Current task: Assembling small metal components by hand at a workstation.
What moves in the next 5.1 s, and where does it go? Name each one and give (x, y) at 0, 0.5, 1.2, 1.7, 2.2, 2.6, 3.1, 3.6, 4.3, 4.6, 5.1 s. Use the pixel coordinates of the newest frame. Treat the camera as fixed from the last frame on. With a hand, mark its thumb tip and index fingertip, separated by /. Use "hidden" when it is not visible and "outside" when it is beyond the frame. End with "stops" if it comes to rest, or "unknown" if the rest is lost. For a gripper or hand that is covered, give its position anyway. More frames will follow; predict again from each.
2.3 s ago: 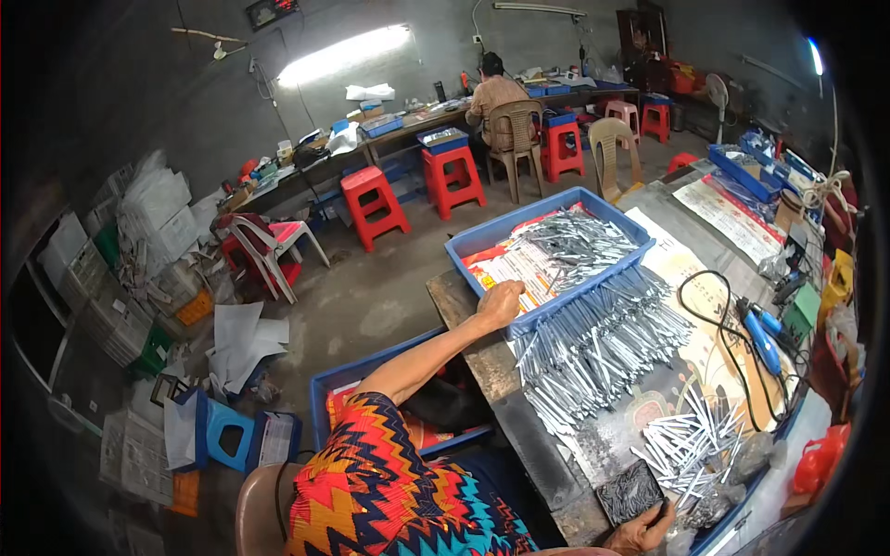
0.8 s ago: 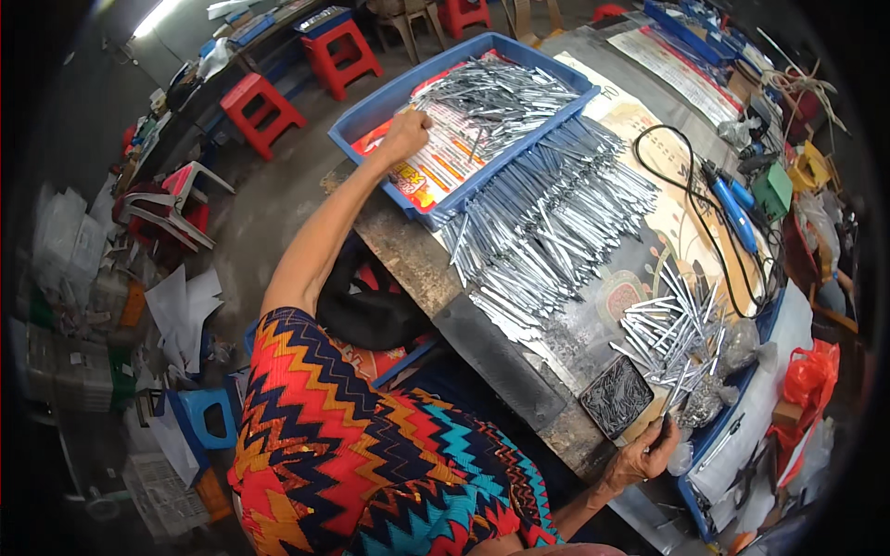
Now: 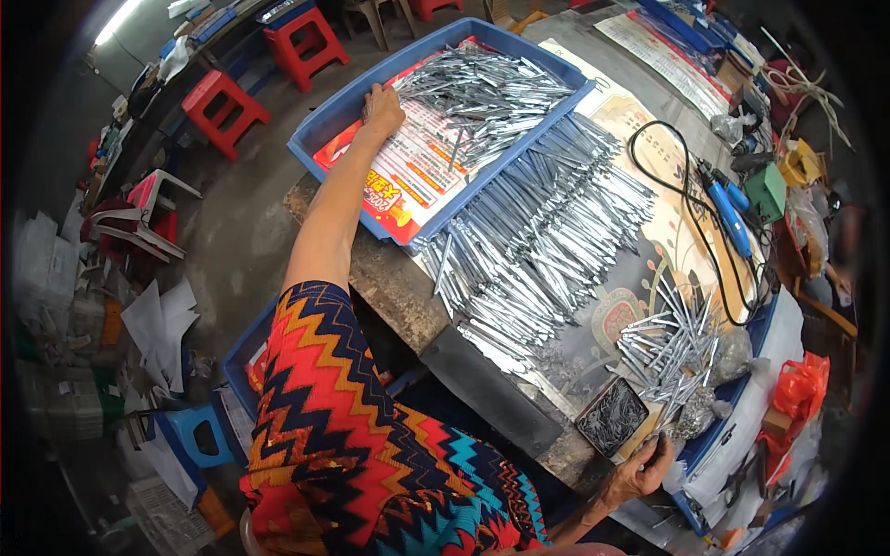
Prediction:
left hand: (395, 108)/(390, 92) (404, 111)/(395, 97) (410, 105)/(395, 91) (417, 106)/(406, 91) (431, 111)/(418, 96) (441, 113)/(425, 98) (431, 106)/(431, 110) (446, 108)/(428, 108) (437, 106)/(429, 109) (423, 105)/(414, 106) (411, 104)/(403, 104)
right hand: (656, 443)/(665, 437) (657, 440)/(665, 432) (655, 441)/(661, 434) (651, 434)/(658, 427) (650, 441)/(658, 432) (651, 454)/(659, 446) (652, 462)/(660, 455) (651, 461)/(659, 455) (651, 469)/(661, 462) stops

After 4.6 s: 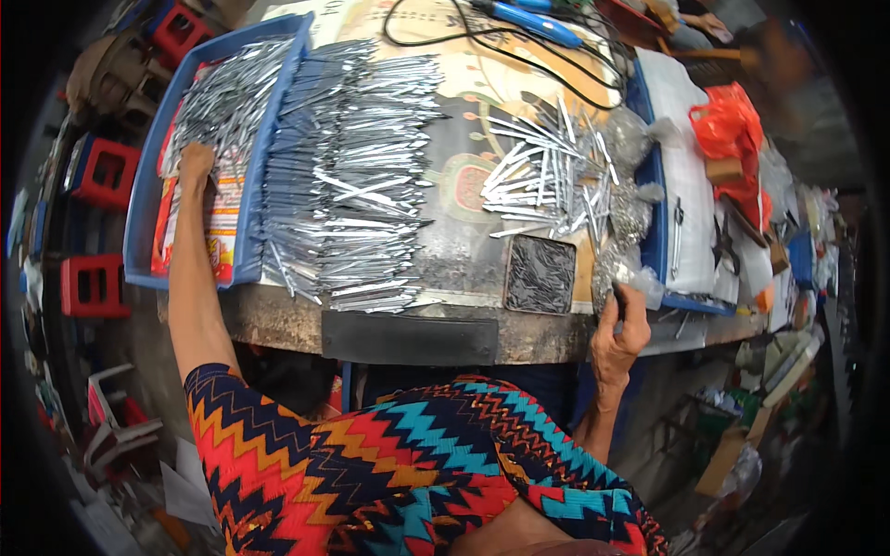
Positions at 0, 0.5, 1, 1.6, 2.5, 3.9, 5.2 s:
small bunch of silver metal rods: hidden hidden hidden (197, 162) (274, 20) hidden hidden
left hand: (206, 149)/(203, 154) (200, 155)/(196, 160) (209, 149)/(193, 154) (214, 145)/(203, 149) (288, 38)/(287, 43) (186, 180)/(189, 169) (243, 198)/(234, 181)
right hand: (616, 297)/(618, 286) (615, 299)/(619, 285) (619, 299)/(621, 288) (614, 302)/(618, 291) (610, 323)/(615, 311) (610, 304)/(613, 290) (573, 267)/(573, 257)

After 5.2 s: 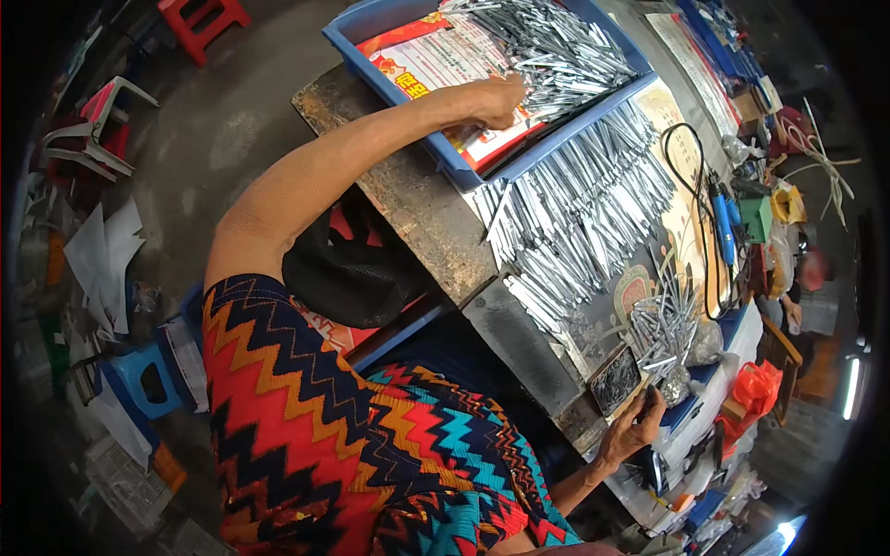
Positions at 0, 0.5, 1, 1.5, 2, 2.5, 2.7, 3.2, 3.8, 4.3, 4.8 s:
small bunch of silver metal rods: hidden hidden (523, 99) (517, 94) (677, 154) hidden hidden hidden hidden hidden hidden
left hand: (498, 116)/(501, 95) (523, 140)/(519, 138) (526, 135)/(522, 136) (507, 129)/(504, 130) (679, 185)/(676, 175) (696, 296)/(704, 288) (629, 130)/(631, 119) (526, 101)/(523, 75) (543, 127)/(546, 81) (529, 98)/(544, 74) (549, 96)/(565, 66)
right hand: (645, 395)/(650, 390) (643, 393)/(649, 388) (644, 404)/(651, 399) (640, 420)/(646, 413) (635, 437)/(640, 432) (630, 448)/(634, 443) (633, 438)/(638, 434) (637, 427)/(642, 422) (636, 426)/(642, 420) (631, 436)/(640, 430) (632, 437)/(641, 431)

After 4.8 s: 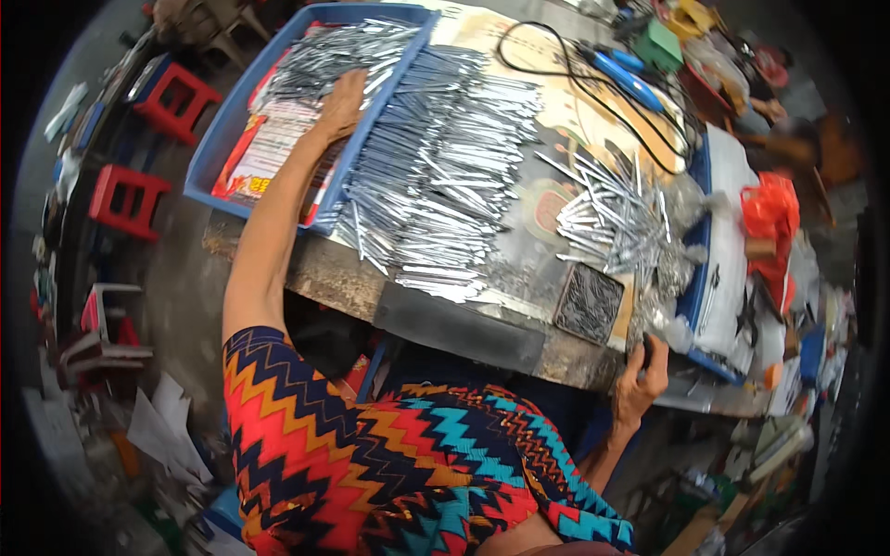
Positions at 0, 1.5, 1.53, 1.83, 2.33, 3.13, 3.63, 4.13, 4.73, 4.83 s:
left hand: (370, 104)/(364, 70) (380, 93)/(365, 77) (381, 93)/(365, 79) (385, 91)/(364, 82) (386, 90)/(361, 81) (376, 92)/(365, 84) stops
right hand: (643, 348)/(649, 336) (653, 337)/(657, 326) (653, 338)/(657, 327) (658, 338)/(661, 327) (657, 338)/(660, 329) (658, 341)/(661, 332) (663, 349)/(666, 339) stops

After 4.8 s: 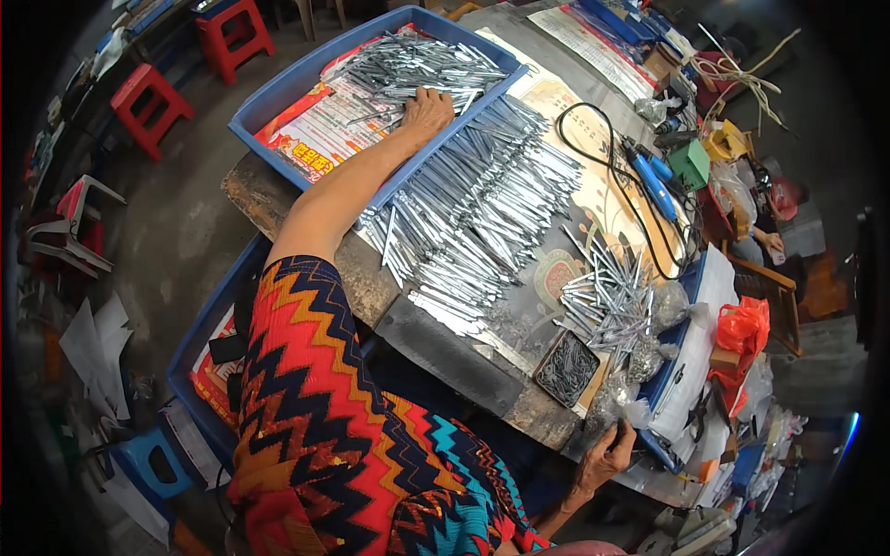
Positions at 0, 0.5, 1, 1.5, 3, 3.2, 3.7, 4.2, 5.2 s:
small bunch of silver metal rods: hidden hidden hidden (447, 103) (582, 140) (637, 259) hidden hidden hidden
left hand: (448, 114)/(437, 102) (448, 115)/(438, 104) (450, 117)/(441, 108) (445, 116)/(438, 109) (583, 150)/(571, 148) (633, 268)/(616, 256) (641, 317)/(649, 304) (415, 130)/(399, 103) (402, 113)/(418, 111)
right hand: (618, 428)/(623, 421) (617, 429)/(622, 423) (619, 432)/(624, 426) (620, 434)/(624, 429) (613, 445)/(618, 439) (613, 451)/(619, 446) (612, 452)/(617, 447) (613, 428)/(619, 421) (605, 417)/(610, 410)

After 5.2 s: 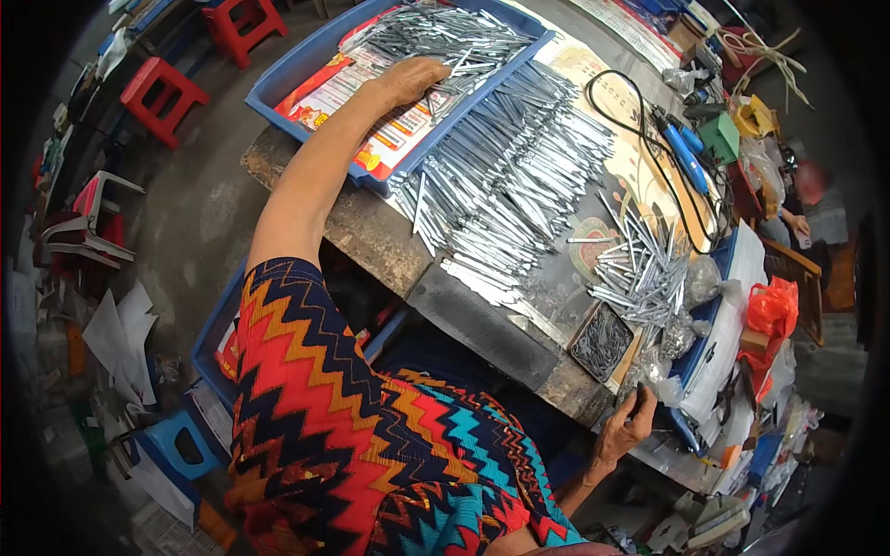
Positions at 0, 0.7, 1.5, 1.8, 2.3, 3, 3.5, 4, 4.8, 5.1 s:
left hand: (425, 80)/(441, 78) (424, 85)/(437, 83) (431, 72)/(438, 65) (468, 81)/(454, 65) (472, 92)/(455, 70) (475, 88)/(459, 73) (473, 84)/(457, 75) (478, 85)/(448, 68) stops

